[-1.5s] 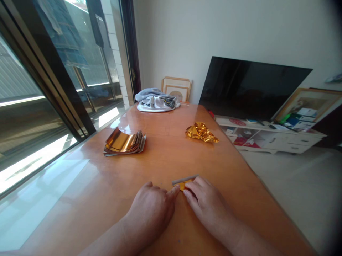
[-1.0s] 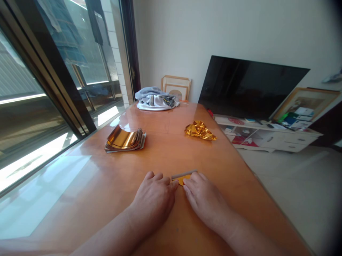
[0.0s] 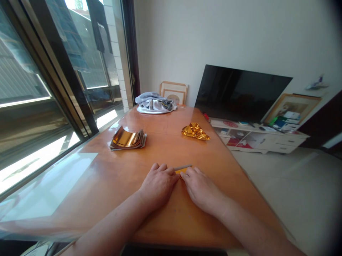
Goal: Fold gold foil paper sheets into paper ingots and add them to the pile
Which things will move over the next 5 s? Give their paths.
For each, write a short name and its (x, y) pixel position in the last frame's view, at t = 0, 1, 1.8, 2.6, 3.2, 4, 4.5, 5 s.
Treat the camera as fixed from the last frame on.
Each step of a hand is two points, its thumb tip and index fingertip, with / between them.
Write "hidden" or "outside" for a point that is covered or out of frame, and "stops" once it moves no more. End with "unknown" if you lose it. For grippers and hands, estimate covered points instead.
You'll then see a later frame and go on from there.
gold foil paper sheet: (181, 171) (183, 174) (183, 174) (183, 174) (183, 173) (190, 173) stops
left hand: (176, 181)/(177, 183) (177, 182)/(175, 185) (173, 183)/(178, 181) (177, 186)/(178, 181) (169, 181)/(170, 180) (184, 177)/(182, 181) (187, 178)/(184, 179) (186, 177)/(184, 181)
right hand: (188, 180)/(183, 182) (195, 191)/(185, 186) (191, 189)/(183, 184) (190, 190)/(184, 185) (190, 189)/(183, 185) (206, 179)/(199, 178) (201, 173)/(200, 176) (193, 166)/(191, 169)

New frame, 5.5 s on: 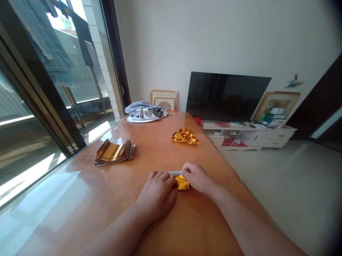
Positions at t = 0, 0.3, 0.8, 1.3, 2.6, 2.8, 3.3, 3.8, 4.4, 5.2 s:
left hand: (176, 190)/(177, 189) (179, 193)/(178, 191) (178, 189)/(175, 194) (178, 186)/(174, 193) (176, 190)/(184, 182) (175, 190)/(183, 181) (175, 188)/(185, 180) (175, 188)/(185, 181) (174, 184)/(184, 182) (174, 186)/(182, 185)
right hand: (184, 173)/(184, 176) (183, 176)/(183, 176) (194, 184)/(188, 184) (188, 182)/(187, 183) (187, 179)/(188, 181) (189, 180)/(189, 181) (194, 180)/(190, 181) (188, 179)/(191, 180) (189, 179)/(191, 180) (190, 181)/(187, 186)

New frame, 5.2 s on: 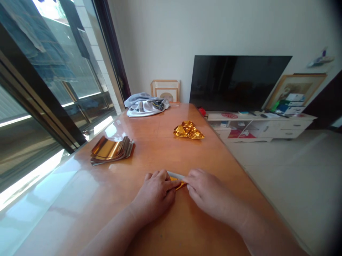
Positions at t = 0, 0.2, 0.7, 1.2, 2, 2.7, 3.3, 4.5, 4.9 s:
gold foil paper sheet: (177, 181) (176, 180) (176, 182) (177, 181) (177, 181) (177, 184) (177, 186) (175, 184) (171, 185)
left hand: (174, 189)/(183, 187) (173, 189)/(184, 185) (172, 188)/(182, 187) (172, 189)/(181, 188) (173, 189)/(181, 186) (173, 186)/(175, 182) (175, 186)/(174, 185) (174, 189)/(172, 182) (173, 191)/(170, 180)
right hand: (191, 184)/(188, 189) (190, 191)/(184, 191) (187, 196)/(181, 191) (183, 201)/(176, 192) (189, 179)/(187, 182) (187, 181)/(186, 182) (187, 181)/(186, 184) (185, 181)/(186, 184) (181, 184)/(181, 183)

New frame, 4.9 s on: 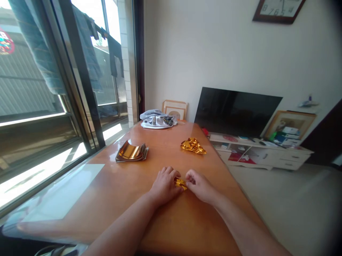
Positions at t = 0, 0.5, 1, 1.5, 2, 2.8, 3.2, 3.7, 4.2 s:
gold foil paper sheet: (181, 183) (181, 187) (176, 253) outside outside outside outside outside outside
left hand: (181, 188)/(180, 179) (178, 173)/(182, 174) outside outside outside outside outside outside outside/(161, 254)
right hand: (188, 184)/(188, 183) (190, 187)/(193, 183) outside/(197, 254) outside outside outside outside outside outside

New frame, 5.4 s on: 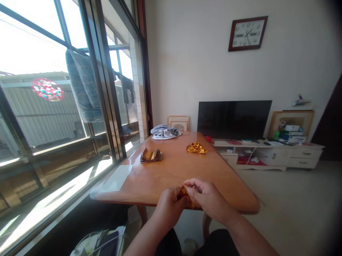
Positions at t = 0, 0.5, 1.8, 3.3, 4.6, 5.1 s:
gold foil paper sheet: (185, 193) (187, 194) (186, 186) (186, 189) (188, 200) (187, 199)
left hand: (191, 199)/(191, 201) (189, 200)/(188, 201) (186, 185)/(188, 181) (185, 184)/(185, 186) (189, 186)/(188, 189) (189, 186)/(188, 189)
right hand: (188, 189)/(184, 187) (188, 192)/(188, 194) (191, 185)/(190, 187) (190, 187)/(188, 191) (189, 190)/(190, 195) (190, 190)/(191, 195)

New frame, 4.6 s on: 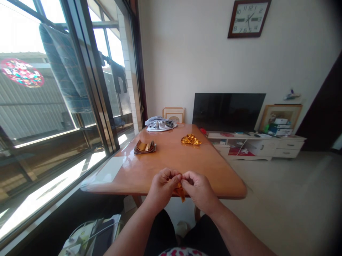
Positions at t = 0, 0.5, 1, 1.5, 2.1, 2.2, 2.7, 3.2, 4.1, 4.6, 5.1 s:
gold foil paper sheet: (180, 189) (180, 189) (181, 190) (180, 186) (180, 187) (178, 186) (181, 185) (178, 181) (188, 186) (186, 182) (184, 179)
left hand: (181, 176)/(181, 179) (182, 176)/(181, 179) (185, 175)/(182, 180) (180, 172)/(178, 177) (180, 173)/(178, 178) (179, 173)/(177, 178) (184, 172)/(180, 180) (176, 171)/(174, 177) (188, 184)/(187, 187) (182, 180)/(181, 182) (186, 180)/(184, 180)
right hand: (181, 180)/(182, 185) (183, 180)/(183, 184) (183, 179)/(184, 184) (184, 182)/(186, 189) (184, 183)/(186, 189) (184, 183)/(186, 188) (184, 182)/(187, 188) (187, 182)/(189, 187) (194, 179)/(194, 183) (192, 176)/(189, 178) (188, 180)/(189, 182)

